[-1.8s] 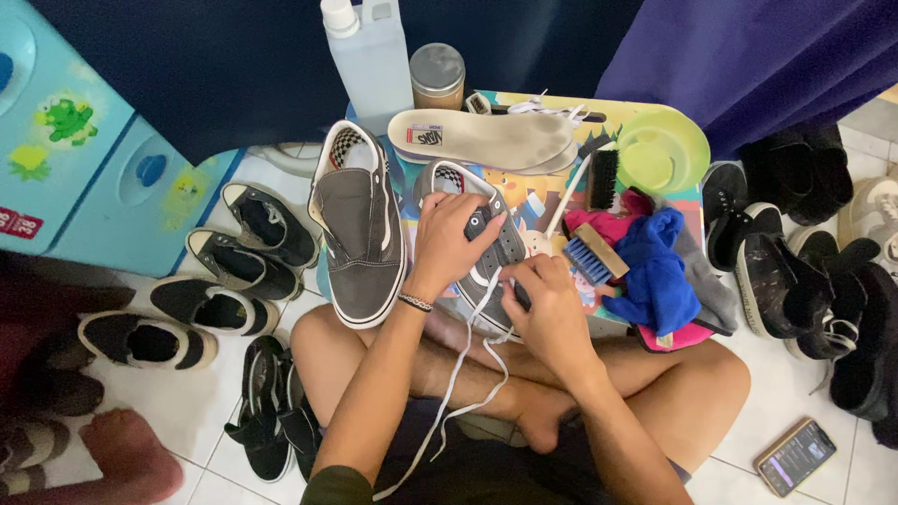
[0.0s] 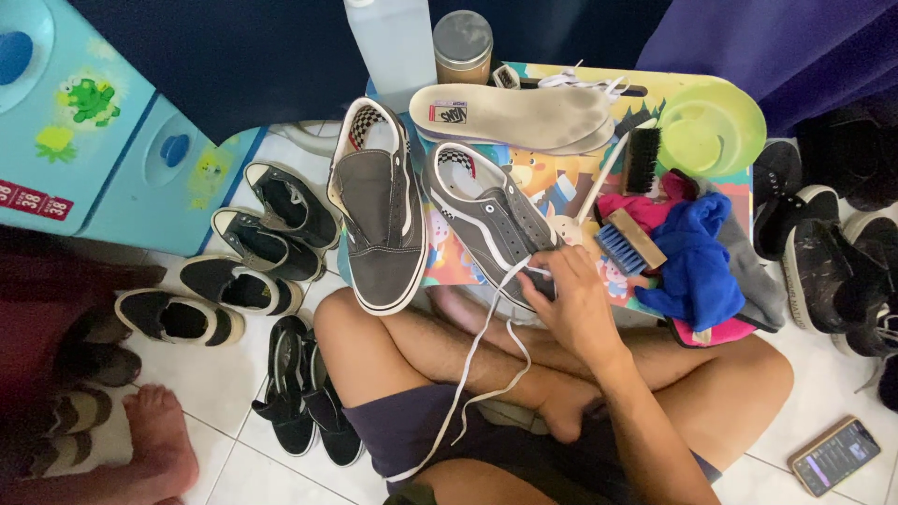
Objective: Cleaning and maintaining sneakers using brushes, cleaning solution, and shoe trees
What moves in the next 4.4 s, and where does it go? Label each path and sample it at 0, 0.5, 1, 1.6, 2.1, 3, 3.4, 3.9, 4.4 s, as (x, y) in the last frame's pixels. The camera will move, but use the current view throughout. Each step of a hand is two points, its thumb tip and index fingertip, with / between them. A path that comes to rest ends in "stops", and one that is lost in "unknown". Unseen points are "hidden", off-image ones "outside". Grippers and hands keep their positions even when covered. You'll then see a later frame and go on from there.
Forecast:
white shoelace: (474, 344) (478, 338) (473, 315) (498, 291) (501, 332) (496, 339) (495, 343) (494, 333) (500, 325)
grey sneaker with white stripe: (494, 224) (489, 215) (495, 212) (512, 226) (519, 233) (525, 236) (527, 237) (521, 232) (517, 229)
right hand: (524, 275)/(534, 268) (523, 272)/(535, 269) (515, 275)/(512, 267) (536, 305)/(520, 319) (494, 408)/(491, 386) (440, 468)/(434, 465) (398, 476)/(419, 496) (532, 284)/(554, 280) (539, 264)/(529, 257)

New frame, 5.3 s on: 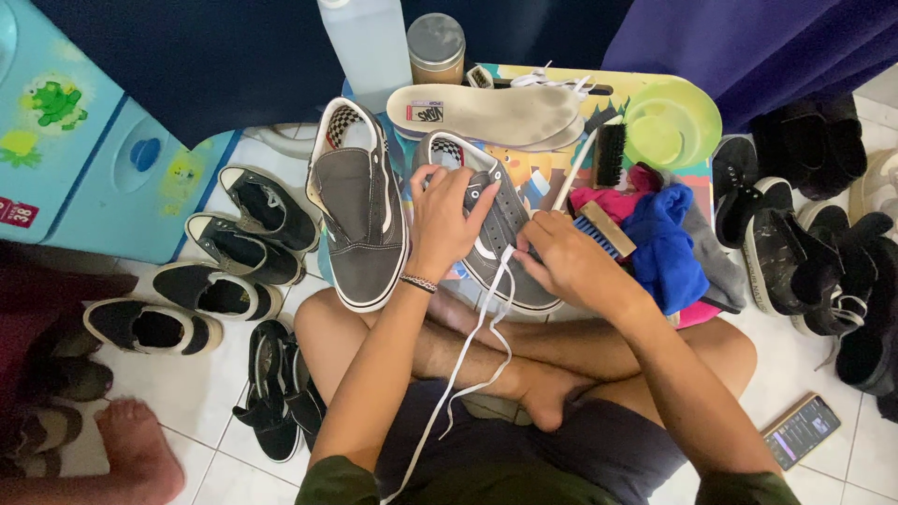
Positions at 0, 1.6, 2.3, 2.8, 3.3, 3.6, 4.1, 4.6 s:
white shoelace: (481, 317) hidden hidden (786, 396) (744, 402) (713, 375) (657, 347) (644, 258)
grey sneaker with white stripe: (494, 224) (502, 230) (500, 228) (522, 253) stops
left hand: (496, 187)/(474, 187) (497, 188)/(473, 187) (497, 189)/(470, 162) (714, 404)/(727, 346) (654, 306)/(684, 270) (666, 334)/(672, 297) (617, 310)/(627, 311) (615, 254)/(641, 267)

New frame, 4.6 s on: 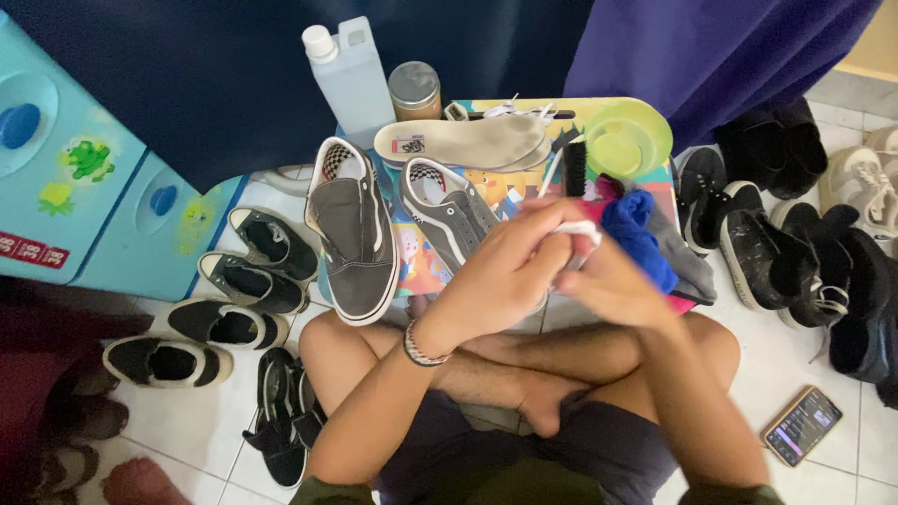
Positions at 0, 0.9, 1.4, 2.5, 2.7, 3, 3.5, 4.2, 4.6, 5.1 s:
white shoelace: (581, 236) (572, 259) (592, 246) (536, 138) (531, 112) (519, 130) (541, 138) stops
grey sneaker with white stripe: (456, 217) (456, 217) (456, 217) (456, 217) (456, 217) (462, 201) (465, 214) (468, 236) stops
left hand: (561, 237)/(585, 247) (561, 283)/(577, 256) (538, 258)/(542, 242) (492, 230)/(496, 209) (478, 210)/(460, 197) (480, 203)/(464, 195) (469, 194)/(462, 182) (497, 208)/(492, 204) (493, 194)/(499, 199) (474, 163)/(477, 186)
right hand: (587, 254)/(559, 204) (602, 189)/(605, 204) (610, 206)/(626, 209) (530, 113)/(534, 131) (520, 99)/(533, 102) (516, 144)/(527, 107) (493, 266)/(510, 227) (488, 305)/(510, 233) stops

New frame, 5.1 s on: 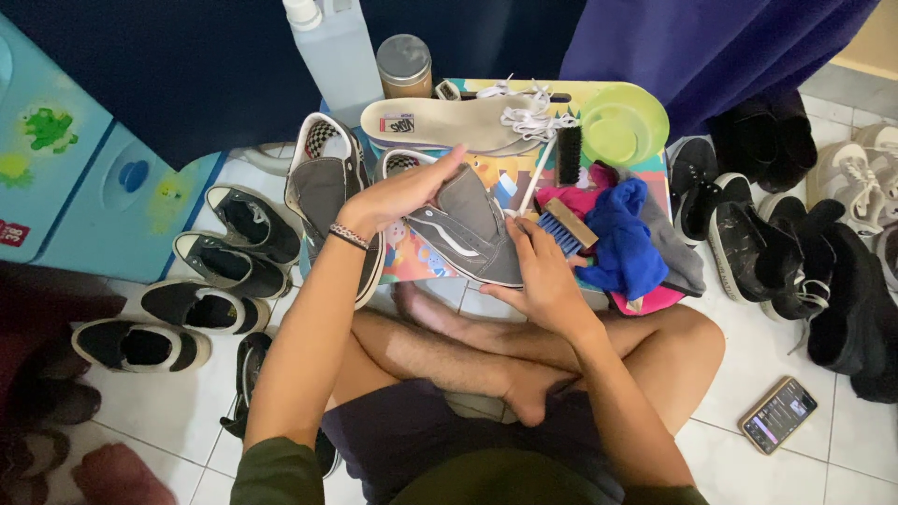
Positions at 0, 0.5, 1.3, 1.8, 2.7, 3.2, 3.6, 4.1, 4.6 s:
grey sneaker with white stripe: (463, 229) (463, 228) (458, 218) (453, 214) (442, 207) (434, 207) (440, 216) stops
black sneaker with white stripe: (273, 387) (273, 387) (273, 387) (273, 387) (273, 387) (273, 387) (273, 387) (263, 447) (216, 326)
left hand: (466, 145)/(468, 170) (463, 140)/(451, 177) (446, 187)/(455, 168) (440, 184)/(453, 177) (366, 260)/(362, 235) (302, 412)/(276, 389) (288, 416)/(279, 408) (267, 443)/(260, 430) (212, 359)/(125, 331)
right hand: (480, 293)/(505, 218) (477, 291)/(506, 219) (472, 288)/(505, 220) (460, 234)/(482, 190) (473, 200)/(476, 185) (487, 205)/(482, 198) (446, 276)/(436, 275) (267, 420)/(245, 416) (318, 289)/(324, 282)

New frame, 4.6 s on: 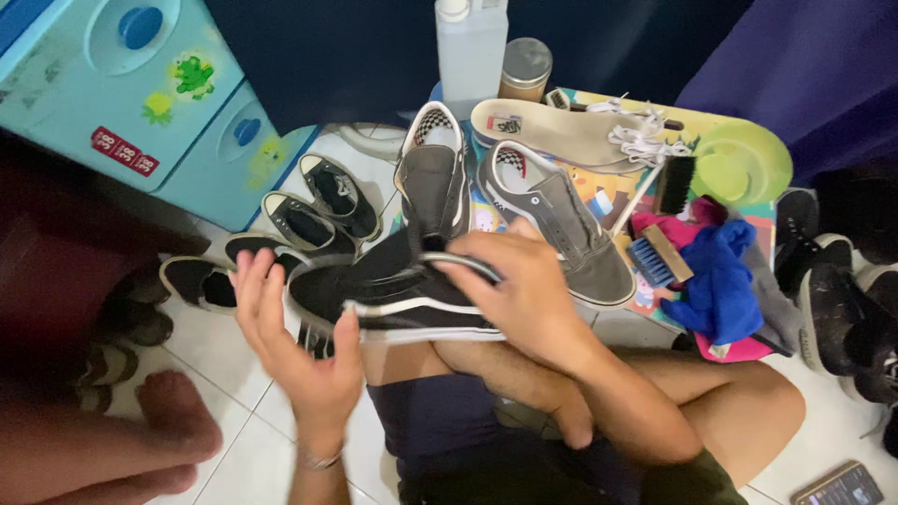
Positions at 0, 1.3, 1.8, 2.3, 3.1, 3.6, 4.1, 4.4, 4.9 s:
black sneaker with white stripe: (400, 288) (425, 246) (428, 244) (431, 241) (383, 237) (327, 269) (328, 433) (323, 441) (304, 483)
black shoe tree with metal spring: (456, 261) (491, 284) (489, 280) (505, 278) (463, 300) (462, 337) (565, 245) (568, 232) (591, 193)
left hand: (342, 316)/(279, 275) (389, 226)/(418, 211) (382, 223)/(416, 208) (379, 225)/(399, 210) (345, 239)/(352, 219) (283, 270)/(336, 244) (305, 422)/(335, 438) unknown
right hand: (439, 272)/(443, 266) (486, 322)/(489, 320) (481, 324)/(474, 318) (501, 319)/(494, 314) (496, 324)/(486, 346) (532, 380)/(525, 404) (595, 322)/(569, 317) (593, 306)/(570, 303) (616, 275)/(600, 258)

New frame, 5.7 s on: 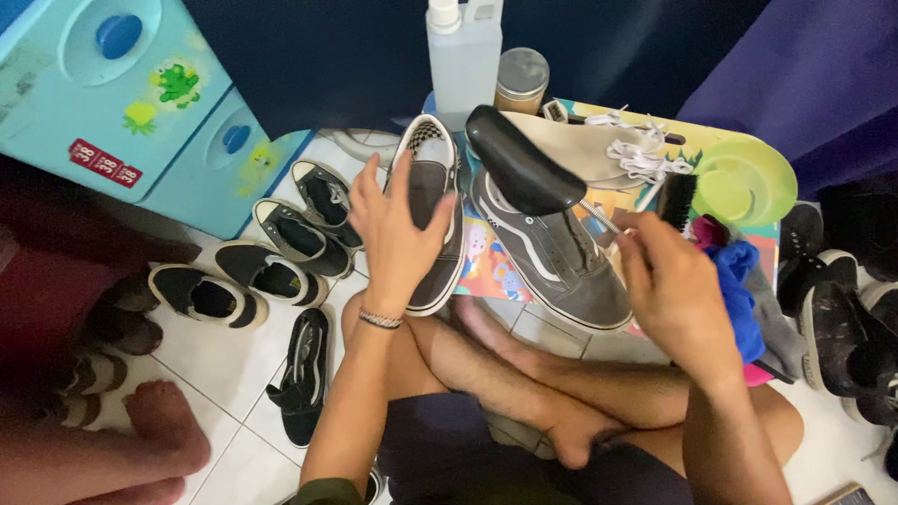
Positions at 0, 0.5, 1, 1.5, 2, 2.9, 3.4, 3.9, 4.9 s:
grey sneaker with white stripe: (431, 215) (419, 217) (389, 234) (333, 211) (367, 261) (458, 264) (458, 265) (437, 276) (438, 281)
black shoe tree with metal spring: (547, 180) (528, 196) (531, 200) (529, 196) (512, 252) (570, 233) (572, 224) (555, 232) (489, 277)
left hand: (457, 202)/(416, 160) (437, 292)/(368, 213) (402, 298)/(325, 271) (258, 235)/(259, 209) (242, 253)/(269, 187) (353, 229)/(359, 182) (372, 225)/(373, 175) (335, 236)/(338, 179) (350, 240)/(382, 201)
right hand: (620, 242)/(610, 230) (594, 240)/(588, 233) (594, 240)/(588, 232) (597, 242)/(588, 228) (602, 267)/(592, 245) (580, 191)/(556, 231) (587, 170)/(560, 206) (574, 222)/(549, 210) (494, 287)/(466, 268)

